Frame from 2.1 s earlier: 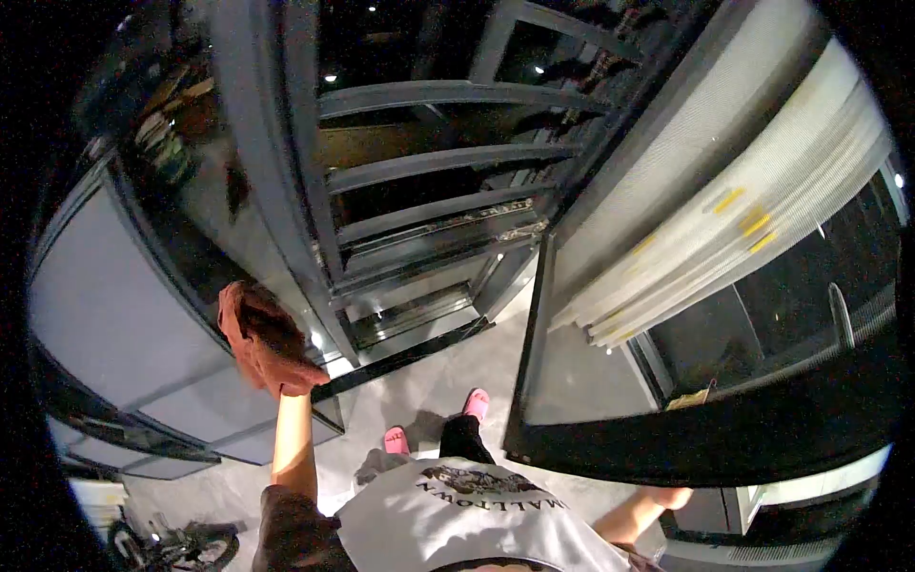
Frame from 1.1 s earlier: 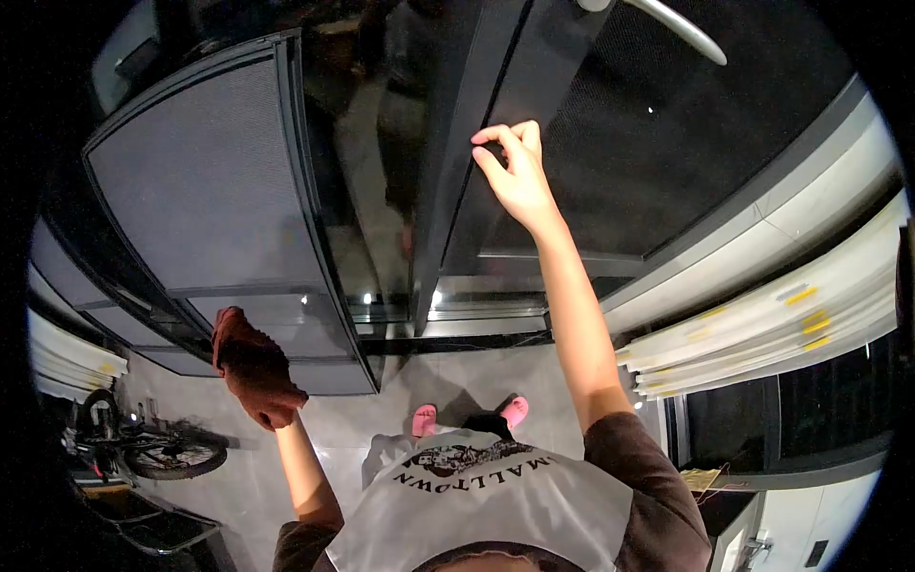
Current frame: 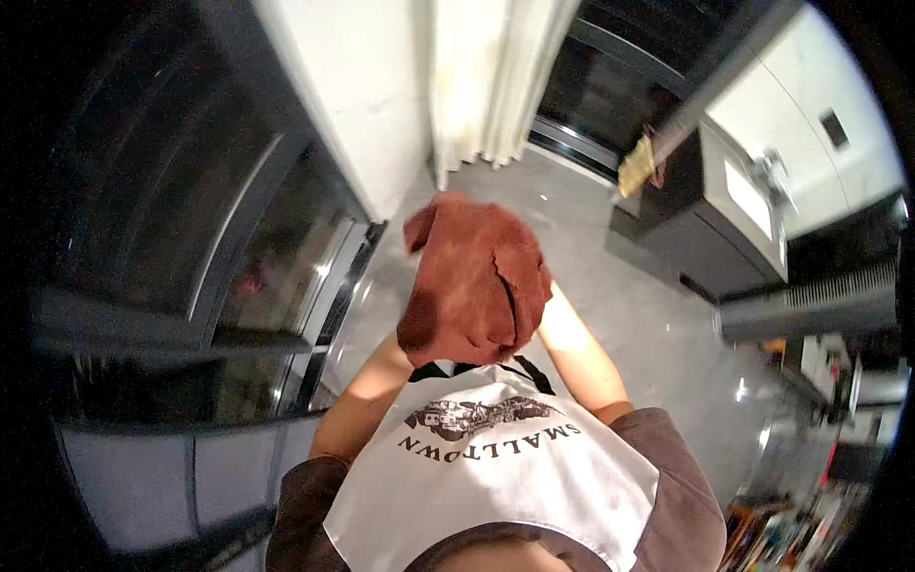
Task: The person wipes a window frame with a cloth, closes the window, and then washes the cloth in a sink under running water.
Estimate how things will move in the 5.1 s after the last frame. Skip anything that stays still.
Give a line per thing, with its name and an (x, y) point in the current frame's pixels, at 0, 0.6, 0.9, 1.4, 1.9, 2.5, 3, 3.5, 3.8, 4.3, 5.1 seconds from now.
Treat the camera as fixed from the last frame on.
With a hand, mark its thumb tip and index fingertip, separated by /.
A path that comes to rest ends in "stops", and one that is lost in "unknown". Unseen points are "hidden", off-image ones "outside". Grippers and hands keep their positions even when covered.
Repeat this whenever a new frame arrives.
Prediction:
reddish-brown cloth: (473, 282) (665, 205) (696, 180) (743, 235) (792, 272) (801, 259) (806, 262) (805, 258) (808, 256) hidden hidden
left hand: (463, 286)/(476, 271) (590, 153)/(597, 164) (618, 134)/(622, 141) (751, 50)/(774, 51) (840, 152)/(850, 153) (738, 202)/(738, 196) (732, 210)/(732, 202) (732, 211)/(731, 200) (734, 209)/(731, 198) (732, 208)/(728, 200) (785, 177)/(794, 176)
right hand: (462, 272)/(460, 230) (674, 216)/(699, 204) (693, 162)/(712, 149) (732, 223)/(748, 223) (786, 262)/(795, 264) (804, 260)/(812, 265) (809, 260)/(815, 267) (807, 258)/(813, 262) (805, 253)/(810, 256) unknown

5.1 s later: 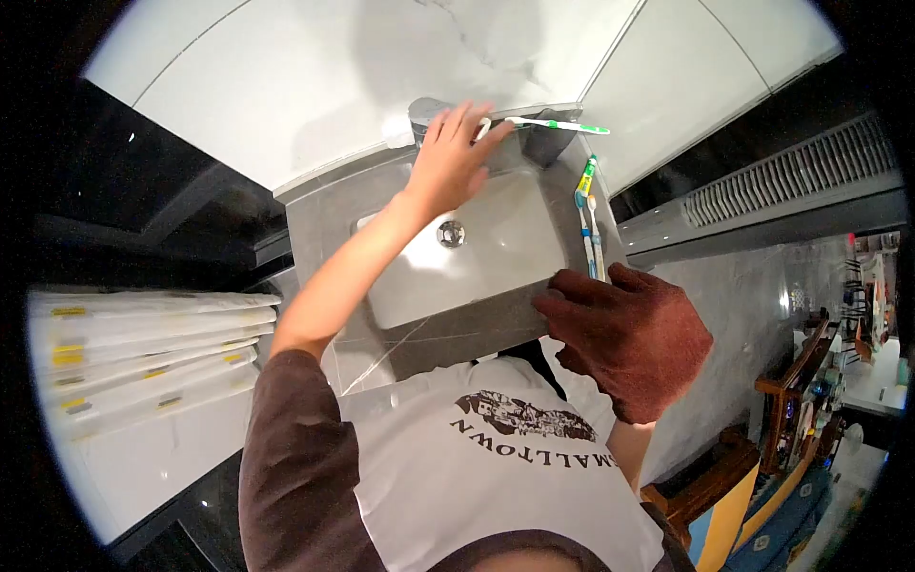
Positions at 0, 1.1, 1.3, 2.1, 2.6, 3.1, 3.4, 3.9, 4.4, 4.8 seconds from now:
reddish-brown cloth: hidden (608, 359) (588, 348) (510, 253) (479, 248) (448, 270) (422, 278) (433, 272) (446, 242) (448, 243)
left hand: (480, 162)/(503, 132) (484, 141)/(494, 115) (498, 260)/(506, 245) (462, 239)/(469, 235) (417, 269)/(406, 260) (365, 268)/(361, 262) (342, 249)/(337, 239) (332, 268)/(348, 263) (412, 270)/(424, 253) (426, 282)/(431, 274)

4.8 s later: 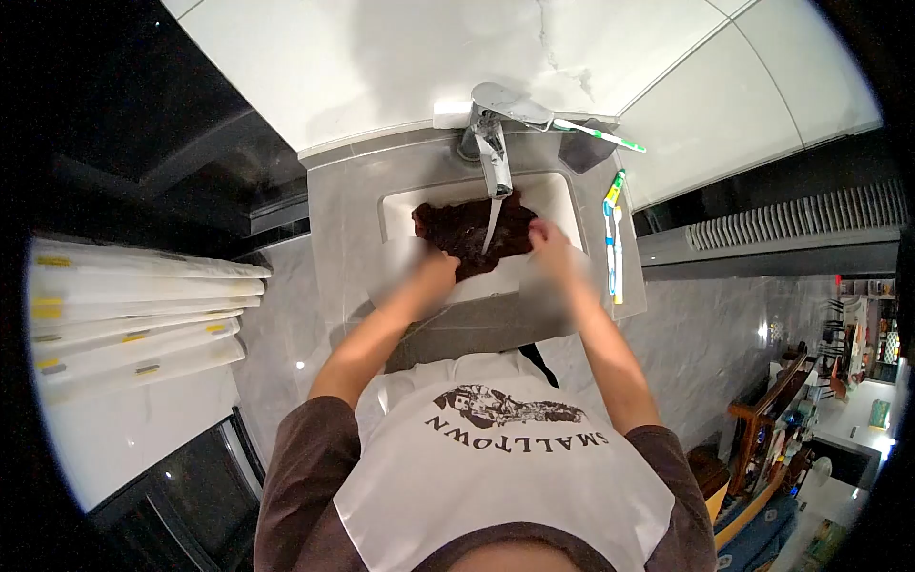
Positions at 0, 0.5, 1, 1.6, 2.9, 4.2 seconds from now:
left hand: (445, 270)/(450, 262) (424, 279)/(427, 266) (418, 287)/(417, 275) stops
right hand: (532, 233)/(536, 220) (523, 117)/(489, 89) stops

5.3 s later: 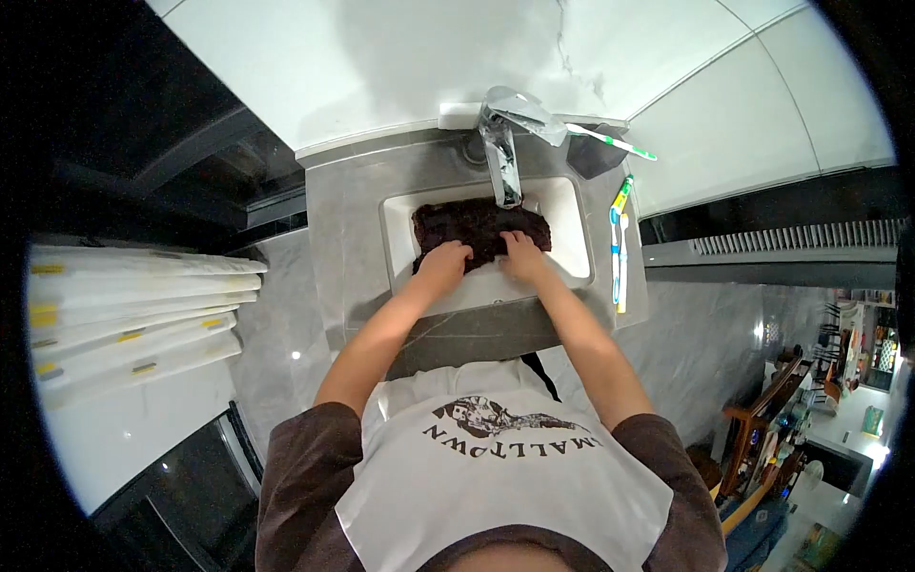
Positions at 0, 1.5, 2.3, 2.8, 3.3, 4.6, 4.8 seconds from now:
reddish-brown cloth: (479, 232) (478, 229) (473, 242) (489, 242) (463, 243) (483, 236) (487, 236)
left hand: (461, 259)/(466, 254) (448, 258)/(448, 242) (459, 268)/(447, 236) (472, 275)/(460, 233) (468, 272)/(433, 232) (454, 268)/(447, 242) (455, 275)/(450, 258)
right hand: (505, 254)/(505, 229) (505, 252)/(506, 240) (517, 210)/(527, 204) (558, 204)/(550, 199) (447, 230)/(447, 222) (539, 210)/(529, 215) (547, 210)/(534, 209)

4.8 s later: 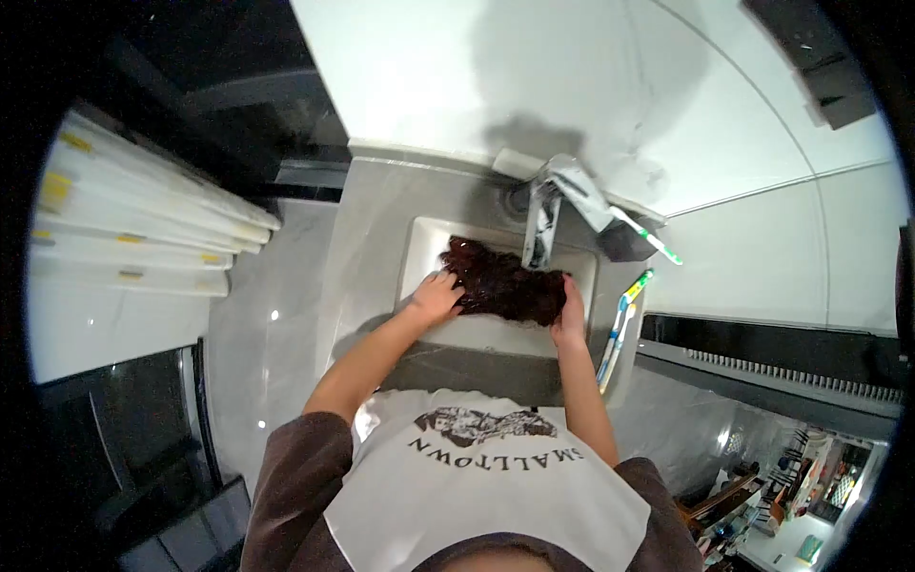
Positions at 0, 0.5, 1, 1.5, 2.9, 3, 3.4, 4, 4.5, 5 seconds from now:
reddish-brown cloth: (500, 283) (476, 272) (496, 279) (504, 285) (488, 284) (491, 287) (471, 278) (483, 289) (464, 270) (473, 275)
left hand: (459, 310)/(459, 292) (459, 305)/(454, 300) (464, 292)/(467, 284) (451, 302)/(458, 276) (465, 311)/(454, 263) (464, 315)/(457, 269) (459, 315)/(452, 269) (460, 317)/(445, 267) (456, 295)/(446, 248) unknown
right hand: (565, 279)/(553, 274) (475, 276)/(479, 263) (546, 276)/(548, 268) (586, 289)/(580, 276) (550, 276)/(552, 267) (558, 273)/(560, 265) (481, 263)/(478, 262) (532, 276)/(536, 270) (475, 259)/(481, 255) (504, 259)/(509, 261)

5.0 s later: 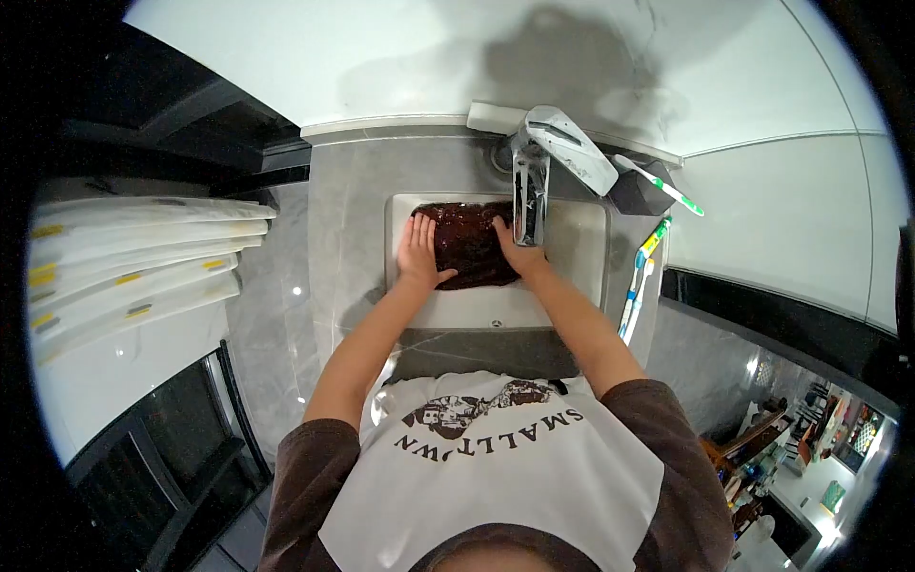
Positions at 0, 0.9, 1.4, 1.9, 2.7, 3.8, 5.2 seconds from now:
reddish-brown cloth: (469, 245) (498, 242) (502, 249) (471, 235) (469, 234) (463, 235) (475, 247)
right hand: (500, 223)/(507, 222) (566, 242)/(567, 236) (575, 235)/(575, 233) (456, 243)/(461, 235) (448, 245)/(453, 238) (450, 247)/(454, 241) (534, 245)/(544, 244)

